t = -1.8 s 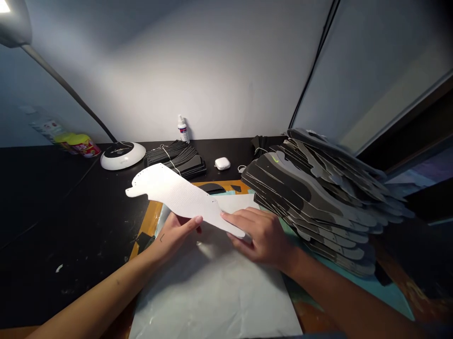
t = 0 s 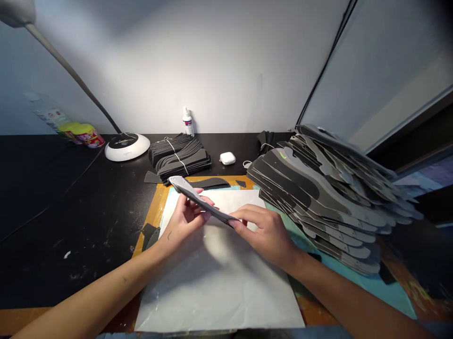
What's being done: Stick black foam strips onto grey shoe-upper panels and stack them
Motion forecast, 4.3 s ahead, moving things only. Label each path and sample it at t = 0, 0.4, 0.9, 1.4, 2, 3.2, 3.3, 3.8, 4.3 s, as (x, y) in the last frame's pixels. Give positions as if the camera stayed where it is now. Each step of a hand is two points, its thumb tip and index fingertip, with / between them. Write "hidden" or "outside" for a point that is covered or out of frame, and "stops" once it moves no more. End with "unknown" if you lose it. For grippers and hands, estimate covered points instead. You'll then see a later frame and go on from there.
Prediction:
grey shoe-upper panel with black strip and green logo: (207, 204) (211, 212) (223, 214) (225, 217) (217, 217) (223, 216) (222, 216) (220, 216) (225, 215)
left hand: (211, 210)/(203, 194) (214, 218)/(208, 196) (216, 214)/(210, 199) (215, 212)/(205, 202) (213, 216)/(204, 203) (211, 208)/(206, 210) (212, 208)/(207, 211) (215, 212)/(213, 207) (212, 214)/(213, 208)
right hand: (233, 221)/(227, 224) (227, 231)/(221, 234) (233, 222)/(245, 233) (229, 223)/(234, 232) (221, 237)/(229, 244) (228, 224)/(238, 235) (227, 226)/(236, 235) (225, 233)/(224, 232) (229, 227)/(233, 235)

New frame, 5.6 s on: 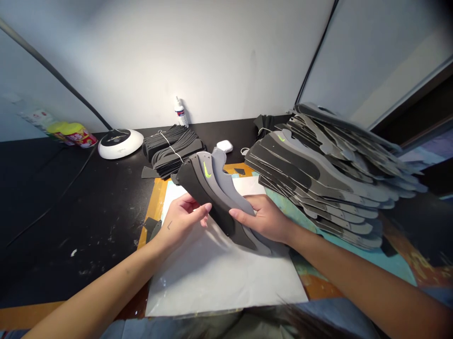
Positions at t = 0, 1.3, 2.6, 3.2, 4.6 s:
left hand: (212, 204)/(207, 208) (213, 205)/(211, 207) (216, 207)/(213, 208) (221, 210)/(211, 216) (211, 209)/(202, 232)
right hand: (230, 211)/(239, 220) (231, 215)/(226, 218) (231, 215)/(228, 220) (232, 216)/(239, 220) (221, 227)/(219, 222)

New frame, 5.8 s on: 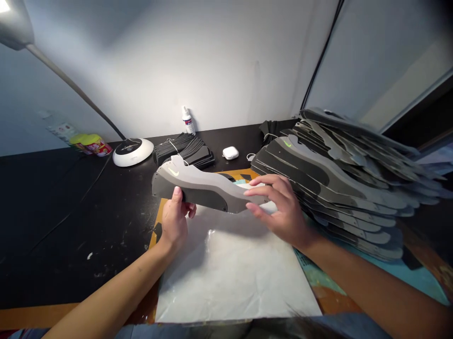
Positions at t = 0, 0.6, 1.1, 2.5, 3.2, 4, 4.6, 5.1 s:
grey shoe-upper panel with black strip and green logo: (209, 188) (228, 180) (224, 187) (219, 189) (218, 195) (216, 195) (232, 207) (231, 193)
left hand: (181, 184)/(188, 202) (190, 185)/(183, 178) (189, 181)/(184, 187) (224, 235)/(238, 233) (230, 241)/(226, 237) (228, 236)/(227, 234) (227, 217)/(215, 191) (210, 206)/(207, 178)
right hand: (248, 202)/(246, 196) (255, 186)/(250, 190) (255, 186)/(245, 188) (237, 208)/(235, 188) (232, 240)/(231, 242) (231, 240)/(232, 239) (274, 204)/(270, 213) (280, 171)/(265, 184)

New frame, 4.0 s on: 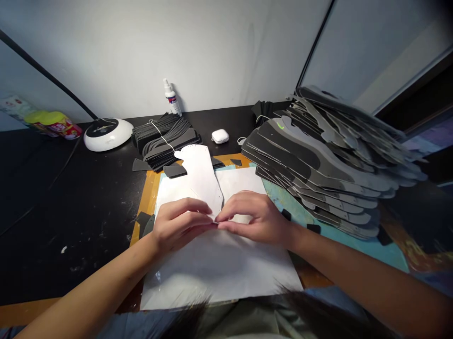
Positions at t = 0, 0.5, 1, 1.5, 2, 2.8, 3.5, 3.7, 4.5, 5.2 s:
grey shoe-upper panel with black strip and green logo: (201, 181) (218, 194) (218, 178) (220, 182) (222, 180) (241, 193) (241, 173) (233, 163) (190, 148) (190, 139)
left hand: (214, 224)/(213, 222) (214, 205)/(199, 176) (196, 193)/(191, 162) (205, 201)/(203, 167) (207, 201)/(204, 170) (218, 214)/(202, 165) (187, 177)/(189, 171) (181, 172)/(180, 167) (166, 164)/(155, 154) (152, 156)/(146, 158)
right hand: (217, 228)/(218, 227) (263, 189)/(259, 199) (270, 154)/(254, 168) (227, 196)/(224, 207) (226, 195)/(223, 202) (229, 220)/(218, 178) (242, 188)/(236, 179) (241, 187)/(241, 183) (237, 189)/(231, 174) (234, 193)/(230, 187)

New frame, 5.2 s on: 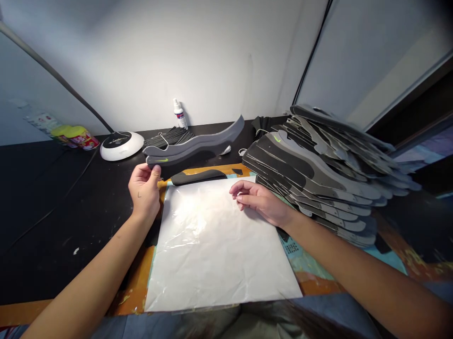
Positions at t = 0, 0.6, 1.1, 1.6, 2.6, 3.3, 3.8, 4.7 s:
grey shoe-upper panel with black strip and green logo: (196, 151) (192, 154) (194, 156) (200, 164) (211, 169) (169, 135) (189, 146) (228, 166)
left hand: (162, 165)/(156, 167) (164, 167)/(157, 168) (167, 167)/(160, 167) (173, 170)/(167, 169) (181, 178)/(174, 177) (160, 168)/(154, 171) unknown
right hand: (235, 200)/(231, 194) (235, 200)/(232, 195) (235, 200)/(231, 193) (235, 201)/(231, 196) (235, 202)/(232, 198) (235, 203)/(231, 198) (234, 203)/(230, 197) (242, 187)/(240, 189)

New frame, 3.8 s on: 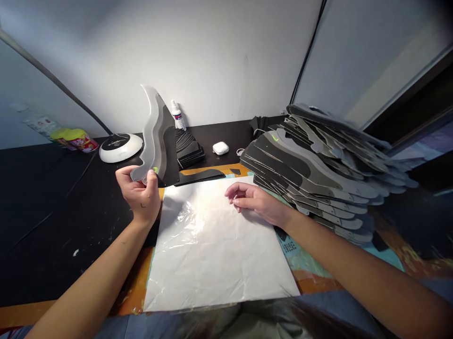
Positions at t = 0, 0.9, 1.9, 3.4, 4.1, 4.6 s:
grey shoe-upper panel with black strip and green logo: (186, 147) (225, 166) (227, 168) (223, 163) (222, 166) (227, 166)
right hand: (231, 204)/(227, 197) (238, 187)/(237, 189) (242, 175)/(243, 189) (248, 170)/(254, 183) (238, 178)/(241, 193) (242, 181)/(243, 195)

